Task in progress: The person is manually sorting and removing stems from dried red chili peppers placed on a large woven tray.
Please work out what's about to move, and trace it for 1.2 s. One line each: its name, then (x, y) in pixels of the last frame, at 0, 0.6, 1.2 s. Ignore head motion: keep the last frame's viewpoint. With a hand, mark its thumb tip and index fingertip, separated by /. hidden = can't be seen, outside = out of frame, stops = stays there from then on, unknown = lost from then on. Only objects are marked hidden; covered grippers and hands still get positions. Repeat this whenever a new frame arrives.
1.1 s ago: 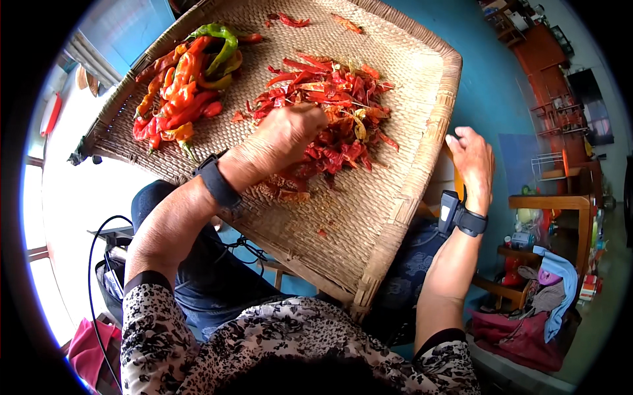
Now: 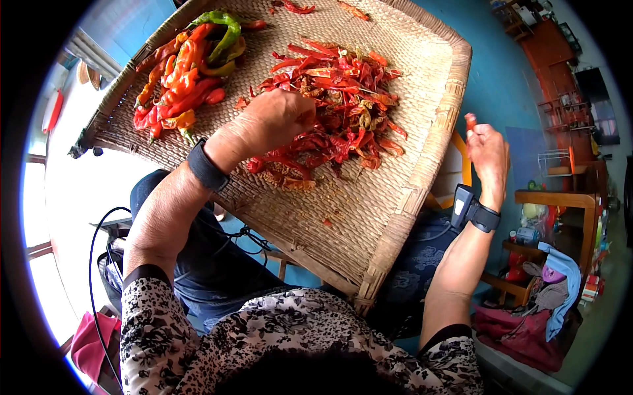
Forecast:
orange-red dried chili pepper: (308, 117) (357, 105) hidden
left hand: (304, 123)/(301, 117) (328, 113)/(338, 89) (285, 119)/(289, 89)
right hand: (470, 130)/(474, 127) (357, 121)/(368, 124) (463, 126)/(468, 119)

